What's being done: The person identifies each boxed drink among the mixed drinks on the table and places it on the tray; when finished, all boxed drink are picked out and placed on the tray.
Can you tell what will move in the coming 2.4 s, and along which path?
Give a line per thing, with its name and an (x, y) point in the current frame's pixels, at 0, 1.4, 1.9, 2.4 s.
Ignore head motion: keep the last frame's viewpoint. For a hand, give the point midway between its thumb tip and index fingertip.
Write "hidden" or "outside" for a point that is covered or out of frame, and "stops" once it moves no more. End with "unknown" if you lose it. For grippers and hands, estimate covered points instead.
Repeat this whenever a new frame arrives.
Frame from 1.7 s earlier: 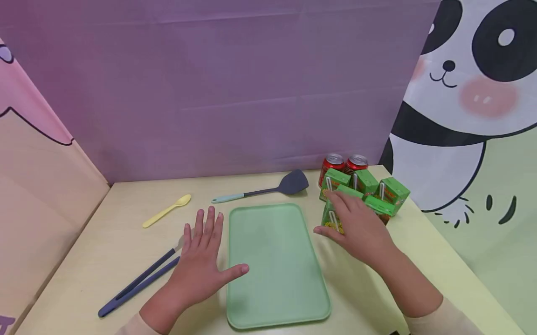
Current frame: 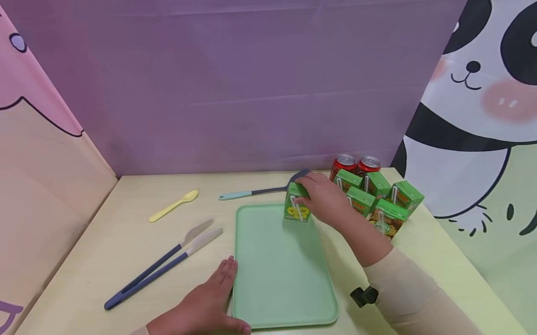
green chrysanthemum tea carton: (297, 203) (253, 208) stops
right hand: (304, 192) (271, 190) (324, 179) (357, 191)

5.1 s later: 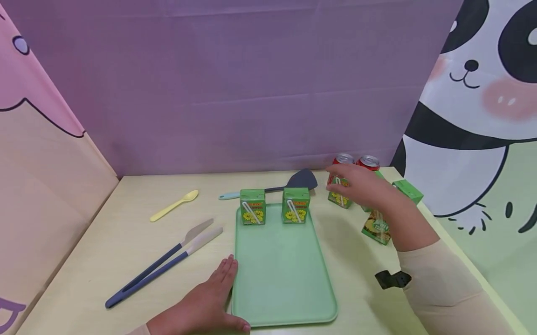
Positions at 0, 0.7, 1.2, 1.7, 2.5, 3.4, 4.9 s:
green carton with brown label: (378, 226) (378, 226) (384, 224) (372, 217) (312, 219) (256, 236) (255, 236)
right hand: (334, 181) (381, 198) (384, 207) (373, 201) (316, 205) (260, 224) (335, 167)

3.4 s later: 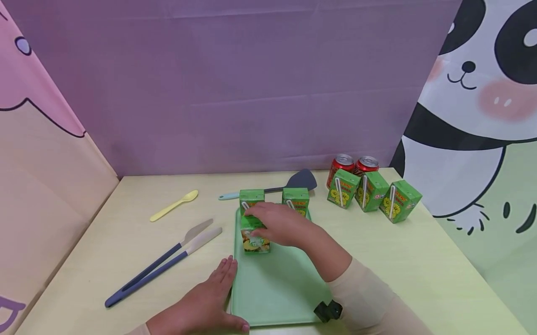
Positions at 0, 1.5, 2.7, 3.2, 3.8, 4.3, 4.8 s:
green chrysanthemum tea carton: (343, 189) (343, 189) (341, 189) (340, 188) (329, 204) (308, 224) (298, 232)
right hand: (260, 223) (334, 167) (351, 179) (348, 176) (335, 190) (313, 212) (304, 220)

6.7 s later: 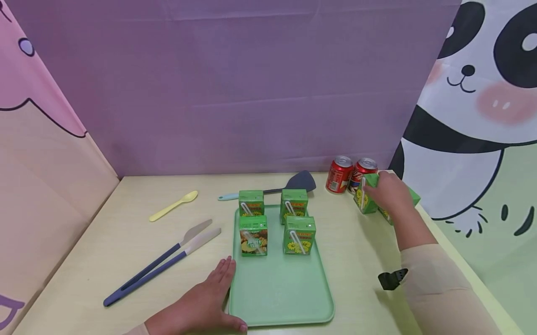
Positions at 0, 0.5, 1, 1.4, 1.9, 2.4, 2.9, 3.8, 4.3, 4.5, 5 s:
green chrysanthemum tea carton: (367, 194) (367, 196) (361, 198) (356, 205) (350, 229) (328, 250) (289, 261) (257, 274) stops
right hand: (377, 184) (378, 183) (371, 183) (362, 190) (356, 210) (333, 233) (297, 246) (264, 259) (265, 260) (267, 256) (309, 202)

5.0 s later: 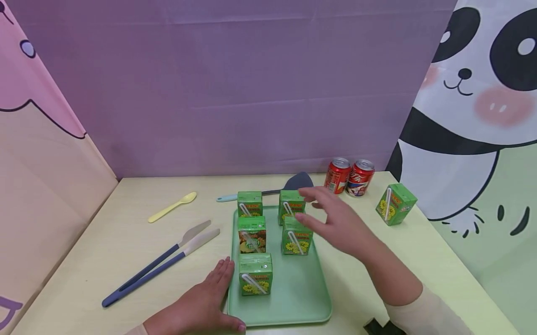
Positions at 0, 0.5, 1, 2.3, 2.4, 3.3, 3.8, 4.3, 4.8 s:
green chrysanthemum tea carton: (396, 204) (396, 204) (396, 204) (395, 208) (394, 208) (359, 217) (346, 230) (334, 250) (313, 264)
right hand: (306, 203) (374, 170) (408, 178) (405, 194) (404, 195) (365, 201) (351, 214) (340, 235) (321, 252)

